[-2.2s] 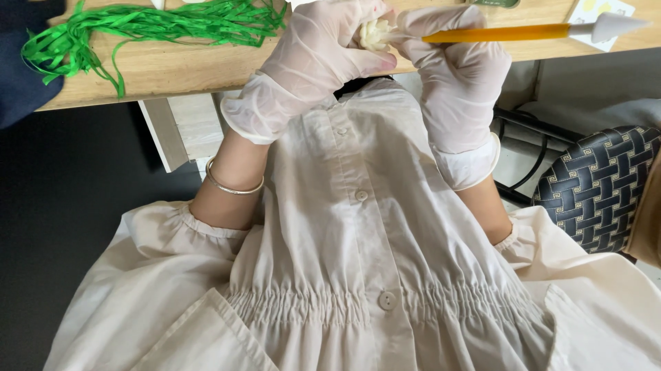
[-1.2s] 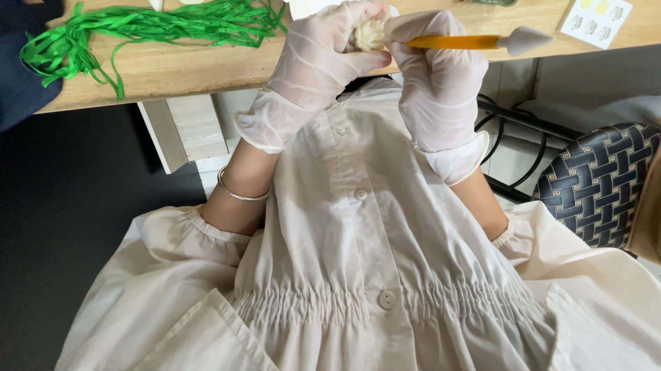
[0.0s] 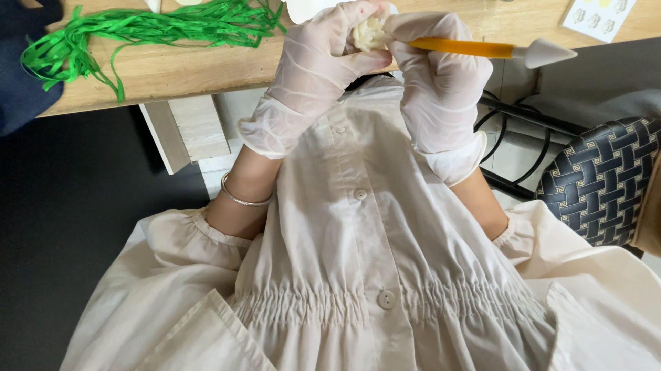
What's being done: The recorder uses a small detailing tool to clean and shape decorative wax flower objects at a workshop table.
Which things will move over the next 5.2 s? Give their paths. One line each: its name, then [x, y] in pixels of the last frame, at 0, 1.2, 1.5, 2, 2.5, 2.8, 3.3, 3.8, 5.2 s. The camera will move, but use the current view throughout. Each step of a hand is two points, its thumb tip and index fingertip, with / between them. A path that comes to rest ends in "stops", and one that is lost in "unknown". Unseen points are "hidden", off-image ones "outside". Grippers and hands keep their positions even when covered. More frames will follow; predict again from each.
cream wax flower: [369, 34] [323, 28] [345, 3] [363, 12] [366, 19] [367, 21] [365, 23] [364, 25] [368, 21]
orange-handled detailing tool: [475, 48] [487, 28] [523, 30] [497, 39] [464, 55] [472, 48] [452, 41] [460, 53] [465, 70]
left hand: [386, 58]/[379, 4] [325, 46]/[321, 16] [367, 22]/outside [381, 34]/outside [381, 42]/outside [380, 46]/outside [378, 48]/outside [386, 41]/[355, 13] [377, 39]/[365, 1]
right hand: [401, 34]/[403, 44] [407, 36]/[421, 20] [414, 28]/[427, 21] [396, 24]/[407, 27] [393, 32]/[398, 32] [394, 29]/[403, 23] [391, 34]/[396, 25] [389, 31]/[399, 22] [388, 44]/[397, 24]

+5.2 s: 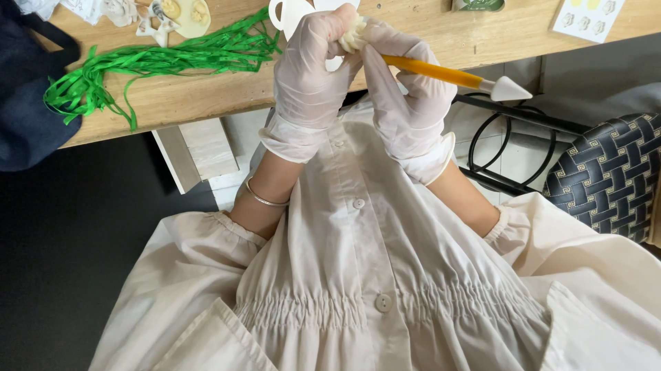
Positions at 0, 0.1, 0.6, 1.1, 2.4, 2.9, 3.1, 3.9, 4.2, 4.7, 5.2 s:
cream wax flower: [353, 34] [355, 34] [354, 35] [357, 38] [361, 27] [360, 26] [360, 24] [315, 16] [325, 16] [331, 21] [328, 28]
orange-handled detailing tool: [446, 73] [449, 74] [450, 70] [458, 66] [457, 30] [456, 26] [453, 21] [475, 18] [469, 19] [462, 22] [456, 21]
left hand: [365, 50]/[347, 17] [365, 48]/[347, 18] [362, 51]/[349, 14] [364, 49]/[354, 17] [364, 54]/[358, 2] [361, 52]/[349, 1] [362, 52]/outside [324, 32]/[319, 2] [327, 30]/outside [334, 40]/[322, 12] [339, 44]/[326, 16]
right hand: [371, 54]/[377, 36] [374, 53]/[381, 34] [371, 56]/[375, 34] [380, 47]/[385, 29] [383, 28]/[392, 25] [384, 29]/[388, 32] [382, 31]/[390, 48] [413, 29]/[420, 22] [405, 33]/[411, 27] stops

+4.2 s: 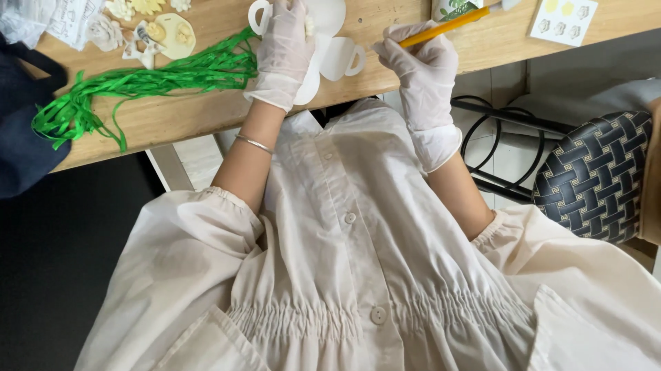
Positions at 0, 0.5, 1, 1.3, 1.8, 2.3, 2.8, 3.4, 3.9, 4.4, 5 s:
cream wax flower: [309, 26] [316, 30] [312, 37] [315, 34] [305, 37] [306, 41] [306, 43] [308, 44] stops
orange-handled detailing tool: [446, 27] [440, 29] [435, 28] [398, 19] [355, 27] [358, 32] [351, 50] [349, 53] [347, 59] stops
left hand: [312, 39]/[302, 4] [319, 49]/[306, 22] [324, 53]/[310, 26] [326, 49]/[310, 18] [315, 52]/[299, 20] [317, 55]/[302, 24] [317, 59]/[302, 28] [319, 60]/[306, 29] [320, 59]/[307, 29] [321, 60]/[306, 33] [323, 61]/[311, 33]
right hand: [385, 42]/[391, 36] [383, 45]/[392, 41] [383, 45]/[389, 39] [351, 39]/[354, 28] [322, 41]/[323, 29] [323, 43]/[325, 31] [321, 50]/[321, 37] [321, 51]/[320, 36] [323, 53]/[324, 44] [326, 56]/[327, 48] [321, 52]/[319, 41]

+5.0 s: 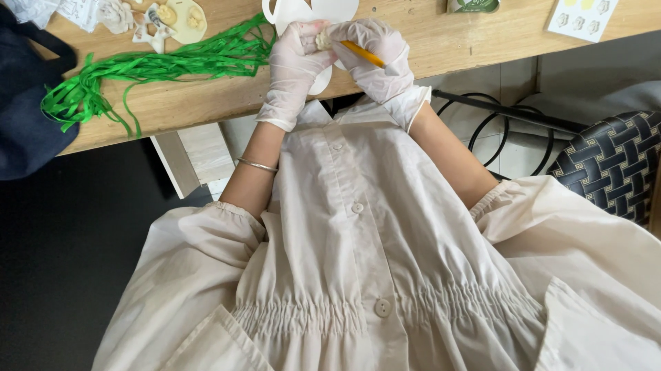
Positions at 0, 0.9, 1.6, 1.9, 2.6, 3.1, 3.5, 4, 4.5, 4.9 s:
orange-handled detailing tool: [364, 54] [361, 56] [356, 57] [380, 39] [358, 61] [362, 59] [358, 60] [359, 55] [357, 50] [366, 45]
left hand: [336, 54]/[326, 25] [336, 52]/[325, 27] [331, 54]/[315, 24] [330, 53]/[314, 22] [331, 52]/[310, 27] [332, 50]/[306, 30] [330, 51]/[312, 26] [330, 52]/[320, 19] [324, 52]/[315, 23] [325, 50]/[314, 19]
right hand: [335, 45]/[335, 33] [338, 43]/[338, 37] [345, 56]/[350, 47] [344, 38]/[348, 25] [335, 50]/[345, 44] [340, 46]/[340, 40] [336, 49]/[337, 43] [338, 47]/[341, 40] [344, 45]/[345, 39] [345, 40]/[347, 36]

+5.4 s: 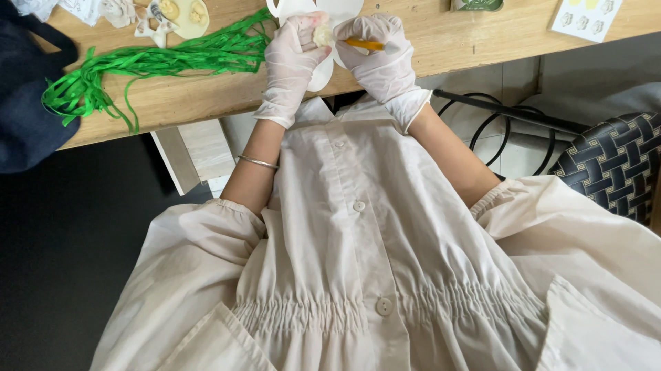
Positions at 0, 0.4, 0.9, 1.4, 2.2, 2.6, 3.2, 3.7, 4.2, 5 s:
orange-handled detailing tool: [366, 43] [367, 44] [373, 40] [369, 45] [365, 48] [366, 47] [368, 47] [367, 44] [373, 38] [386, 32]
right hand: [342, 43]/[344, 36] [337, 42]/[342, 38] [341, 42]/[342, 41] [337, 43]/[344, 43] [338, 48]/[344, 41] [334, 41]/[341, 41] [334, 40]/[342, 42] [331, 43]/[335, 42] [335, 38]/[341, 36] [344, 30]/[352, 31]

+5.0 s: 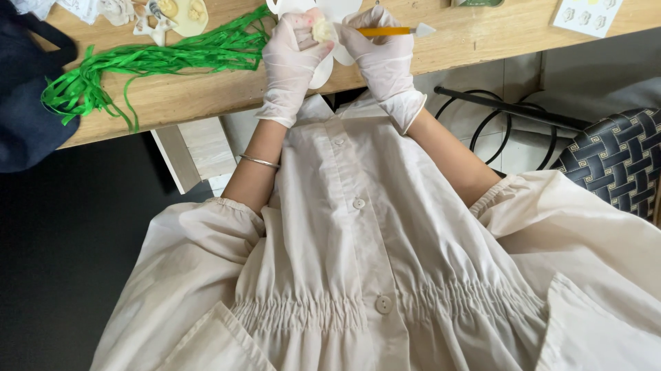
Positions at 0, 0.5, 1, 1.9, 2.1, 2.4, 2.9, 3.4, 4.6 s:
cream wax flower: [323, 31] [326, 32] [328, 34] [331, 36] [330, 37] [330, 36] [329, 38] [330, 32] [320, 12]
orange-handled detailing tool: [385, 31] [379, 34] [374, 39] [373, 44] [371, 45] [374, 43] [375, 49] [388, 40] [428, 16]
left hand: [332, 44]/[311, 25] [331, 46]/[319, 18] [334, 47]/[323, 19] [334, 55]/[322, 26] [334, 51]/[321, 25] [336, 49]/[322, 25] [335, 53]/[322, 26] [334, 46]/[323, 18] [319, 26]/outside
right hand: [342, 29]/[351, 29] [343, 42]/[346, 39] [337, 42]/[343, 43] [344, 48]/[358, 49] [339, 46]/[345, 43] [341, 46]/[345, 43] [338, 51]/[349, 48] [351, 31]/[358, 27] [399, 15]/outside

